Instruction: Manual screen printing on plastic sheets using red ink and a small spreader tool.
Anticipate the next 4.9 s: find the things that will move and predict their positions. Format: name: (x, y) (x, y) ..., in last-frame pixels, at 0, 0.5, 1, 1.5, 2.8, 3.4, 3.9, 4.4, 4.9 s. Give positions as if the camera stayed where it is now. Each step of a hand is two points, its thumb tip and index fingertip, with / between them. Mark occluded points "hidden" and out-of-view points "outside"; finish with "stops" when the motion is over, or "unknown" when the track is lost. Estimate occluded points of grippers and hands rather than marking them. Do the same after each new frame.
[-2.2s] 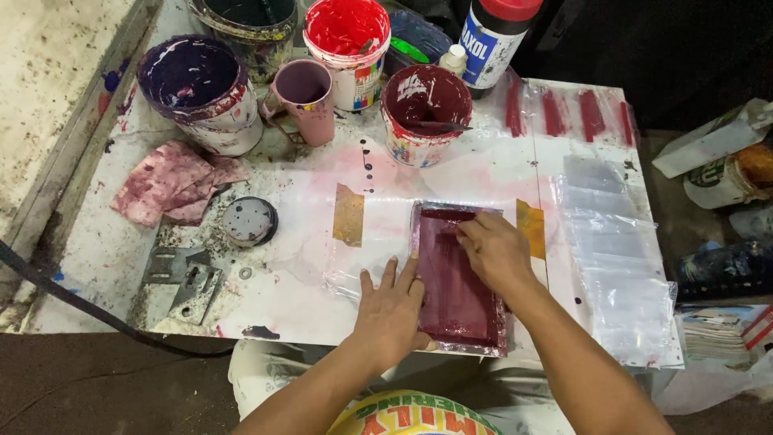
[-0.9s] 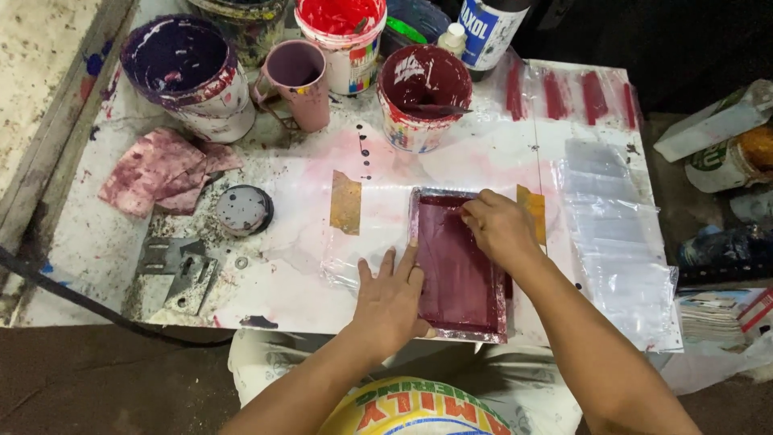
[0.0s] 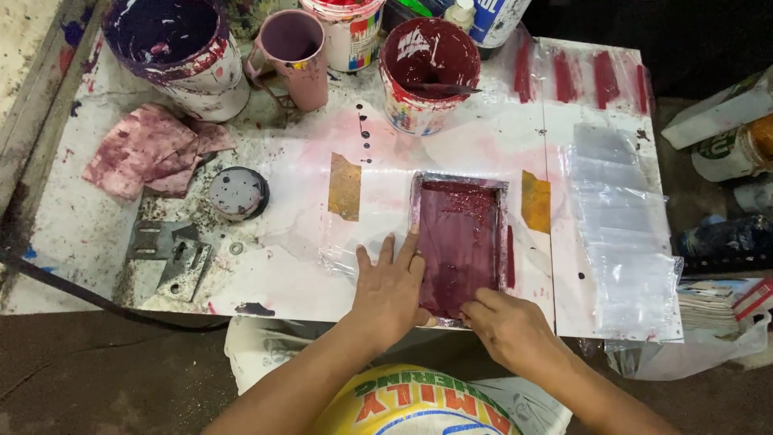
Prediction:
small ink-covered spreader: (465, 314) (461, 282) (462, 208) (465, 220) (467, 258) (460, 267) (465, 244) (457, 261) (464, 225)
right hand: (467, 313)/(467, 314) (470, 276)/(465, 274) (470, 216)/(471, 210) (470, 219)/(473, 215) (475, 256)/(477, 250) (467, 268)/(474, 271) (474, 249)/(474, 238) (464, 264)/(469, 267) (471, 229)/(472, 223)

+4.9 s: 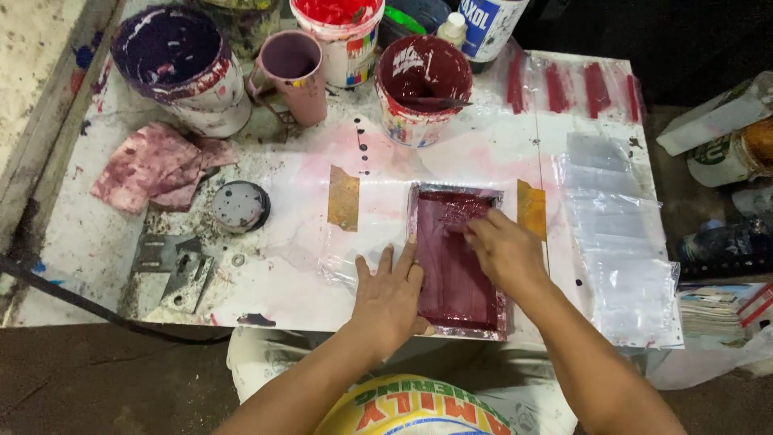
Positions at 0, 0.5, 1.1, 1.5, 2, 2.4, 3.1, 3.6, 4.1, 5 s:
small ink-covered spreader: (461, 232) (457, 274) (464, 209) (463, 297) (461, 210) (467, 307) (452, 224) (470, 264) (458, 279) (472, 204)
right hand: (468, 236)/(469, 230) (464, 276)/(474, 281) (469, 217)/(471, 214) (470, 297)/(469, 297) (466, 219)/(470, 214) (474, 307)/(471, 300) (457, 231)/(458, 229) (480, 266)/(477, 259) (464, 279)/(470, 282) (478, 207)/(478, 205)

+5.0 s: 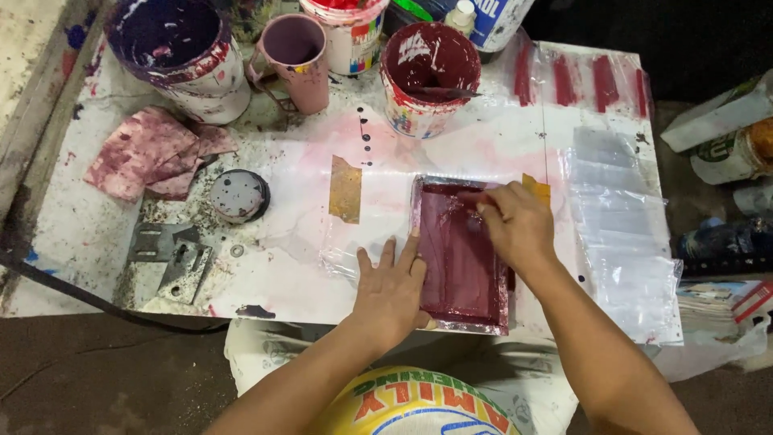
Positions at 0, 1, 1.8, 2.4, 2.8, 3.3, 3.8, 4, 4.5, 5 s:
small ink-covered spreader: (476, 199) (478, 211) (482, 211) (477, 211) (452, 215) (472, 268) (472, 211) (468, 213) (479, 218) (472, 221)
right hand: (482, 203)/(483, 200) (485, 216)/(486, 213) (489, 216)/(489, 215) (485, 217)/(488, 212) (463, 224)/(465, 224) (479, 269)/(477, 264) (481, 211)/(481, 206) (480, 213)/(480, 211) (495, 219)/(491, 219) (484, 227)/(487, 232)

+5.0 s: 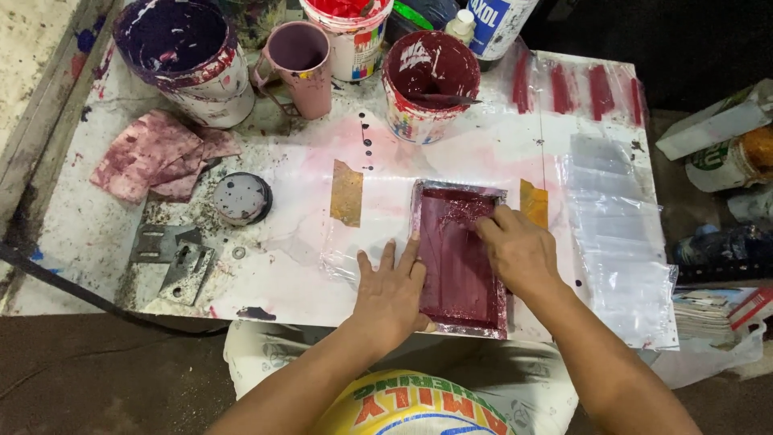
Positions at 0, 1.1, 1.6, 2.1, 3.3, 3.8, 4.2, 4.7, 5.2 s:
small ink-covered spreader: (471, 226) (445, 244) (474, 270) (469, 221) (460, 220) (466, 219) (461, 235) (463, 315) (463, 224)
right hand: (483, 232)/(486, 237) (453, 246)/(456, 248) (483, 272)/(484, 268) (474, 227)/(477, 221) (469, 226)/(470, 222) (475, 224)/(476, 218) (467, 239)/(468, 238) (469, 316)/(466, 310) (470, 229)/(473, 222)

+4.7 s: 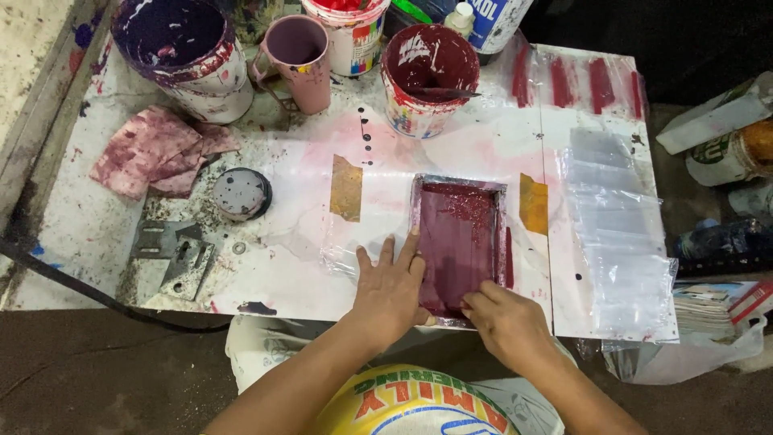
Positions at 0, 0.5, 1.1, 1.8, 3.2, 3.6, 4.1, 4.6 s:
small ink-covered spreader: (463, 307) (462, 216) (459, 254) (468, 238) (467, 214) (468, 213) (468, 216) (466, 219)
right hand: (468, 308)/(466, 302) (469, 221)/(472, 214) (464, 260)/(469, 262) (473, 240)/(476, 231) (481, 218)/(482, 210) (483, 220)/(484, 213) (482, 222)/(484, 218) (477, 226)/(480, 221)

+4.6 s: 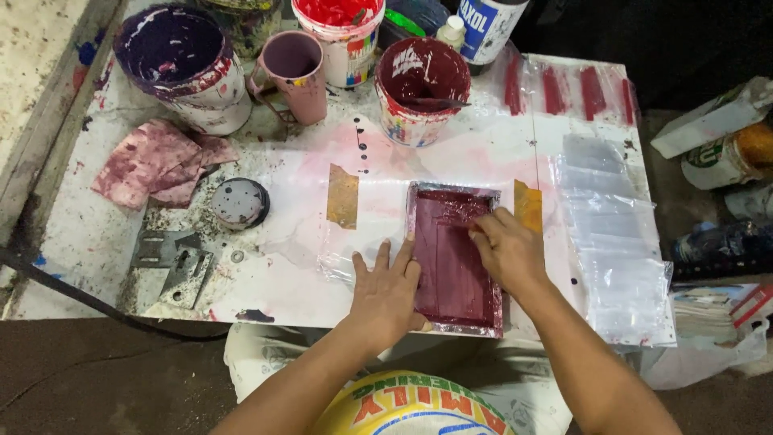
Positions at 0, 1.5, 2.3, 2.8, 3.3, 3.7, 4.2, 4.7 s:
small ink-covered spreader: (461, 224) (463, 221) (462, 315) (462, 220) (458, 270) (465, 315) (460, 217) (456, 296)
right hand: (471, 230)/(475, 225) (469, 229)/(471, 220) (467, 318)/(465, 319) (467, 230)/(470, 222) (464, 272)/(474, 277) (471, 316)/(467, 314) (466, 225)/(468, 218) (457, 295)/(461, 297)

